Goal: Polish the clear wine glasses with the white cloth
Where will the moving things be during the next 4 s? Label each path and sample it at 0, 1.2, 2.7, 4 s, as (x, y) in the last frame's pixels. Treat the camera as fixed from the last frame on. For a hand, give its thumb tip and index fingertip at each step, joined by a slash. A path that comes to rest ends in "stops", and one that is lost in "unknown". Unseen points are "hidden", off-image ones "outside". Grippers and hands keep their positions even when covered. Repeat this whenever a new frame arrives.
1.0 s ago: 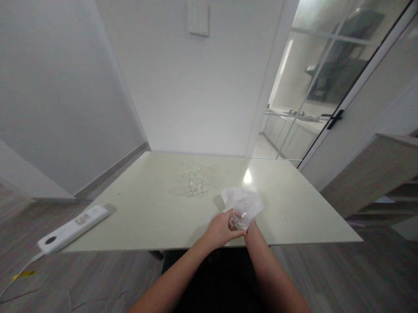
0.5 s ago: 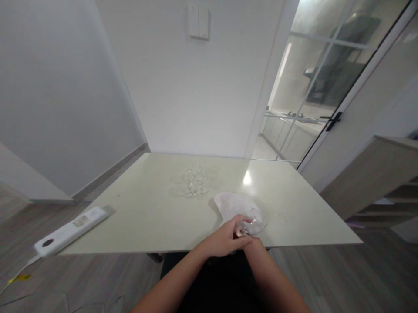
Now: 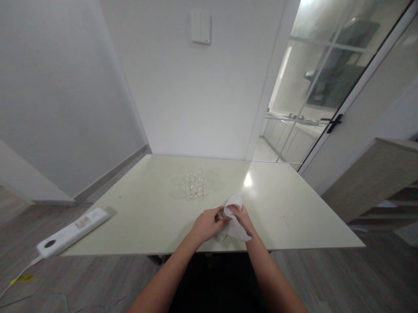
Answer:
clear wine glass: (225, 213) (215, 212) stops
left hand: (227, 220)/(227, 212) (210, 203)/(211, 208) stops

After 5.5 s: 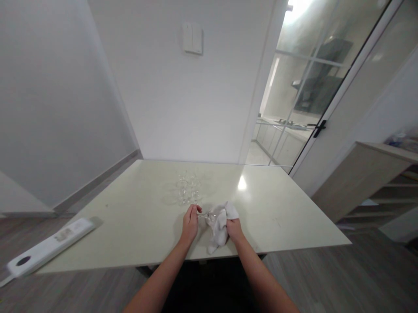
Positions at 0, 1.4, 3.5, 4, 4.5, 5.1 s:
left hand: (196, 207)/(201, 213) (199, 207)/(203, 214) (200, 207)/(203, 208) (205, 211)/(209, 215) stops
right hand: (223, 216)/(221, 207) (222, 222)/(223, 208) (228, 212)/(224, 212) (231, 210)/(227, 208) stops

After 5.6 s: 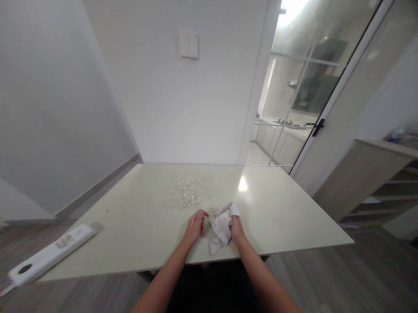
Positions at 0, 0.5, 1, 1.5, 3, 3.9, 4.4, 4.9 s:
white cloth: (222, 227) (223, 226) (220, 223) (220, 226) hidden (220, 239) (223, 233) (227, 228)
clear wine glass: (211, 219) (212, 218) (214, 215) (214, 214) (215, 224) (216, 226) (219, 214) (235, 206)
left hand: (203, 211)/(208, 217) (204, 211)/(209, 217) (205, 212)/(208, 210) (205, 213)/(204, 208) (199, 210)/(199, 219) (199, 209)/(201, 220) (205, 211)/(203, 215) (216, 221)/(217, 219)
right hand: (231, 211)/(225, 212) (232, 211)/(225, 212) (224, 219)/(229, 205) (225, 219)/(227, 206) unknown

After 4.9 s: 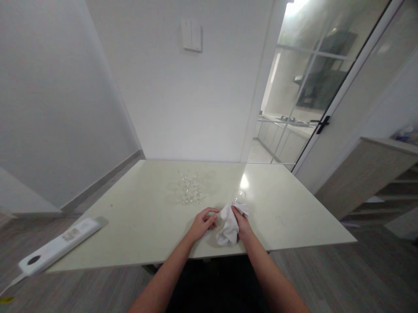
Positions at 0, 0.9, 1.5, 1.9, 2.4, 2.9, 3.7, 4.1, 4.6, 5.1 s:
white cloth: (229, 224) (223, 241) (223, 241) (224, 241) (223, 237) (221, 224) (225, 226) (225, 229) (224, 229) hidden
clear wine glass: (237, 203) (215, 213) (215, 213) (213, 213) (211, 210) (208, 213) (211, 220) (211, 216) (212, 215) (219, 212)
left hand: (218, 218)/(219, 215) (212, 216)/(214, 208) (213, 219)/(212, 204) (215, 219)/(212, 205) (214, 215)/(210, 204) (213, 216)/(199, 200) (217, 228)/(205, 206) (217, 224)/(207, 204) (218, 224)/(208, 204) (221, 222)/(214, 202)
right hand: (231, 209)/(229, 208) (214, 231)/(213, 219) (215, 230)/(214, 216) (215, 228)/(215, 217) (218, 222)/(217, 216) (225, 212)/(221, 208) (219, 226)/(215, 219) stops

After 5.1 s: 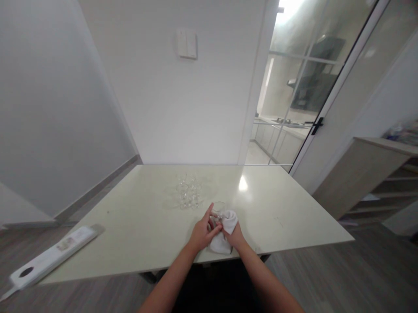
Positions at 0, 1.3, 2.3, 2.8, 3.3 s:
white cloth: hidden (229, 228) (250, 184) (256, 183) (229, 195)
clear wine glass: (217, 216) (223, 216) (251, 178) (246, 180) (246, 180)
left hand: (220, 226)/(212, 205) (219, 224)/(217, 213) (214, 220)/(212, 212) (208, 217)/(202, 208) (202, 207)/(193, 203)

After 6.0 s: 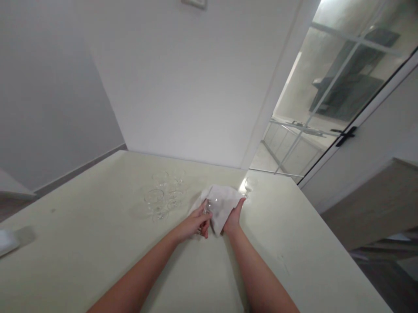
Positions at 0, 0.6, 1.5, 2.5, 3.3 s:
white cloth: hidden (217, 205) (217, 217) (212, 216) (216, 220)
clear wine glass: (211, 208) (211, 207) (207, 209) (201, 209) (203, 208)
left hand: (213, 214)/(210, 203) (212, 214)/(209, 207) (207, 211)/(207, 208) (196, 197)/(199, 204) (200, 204)/(202, 199)

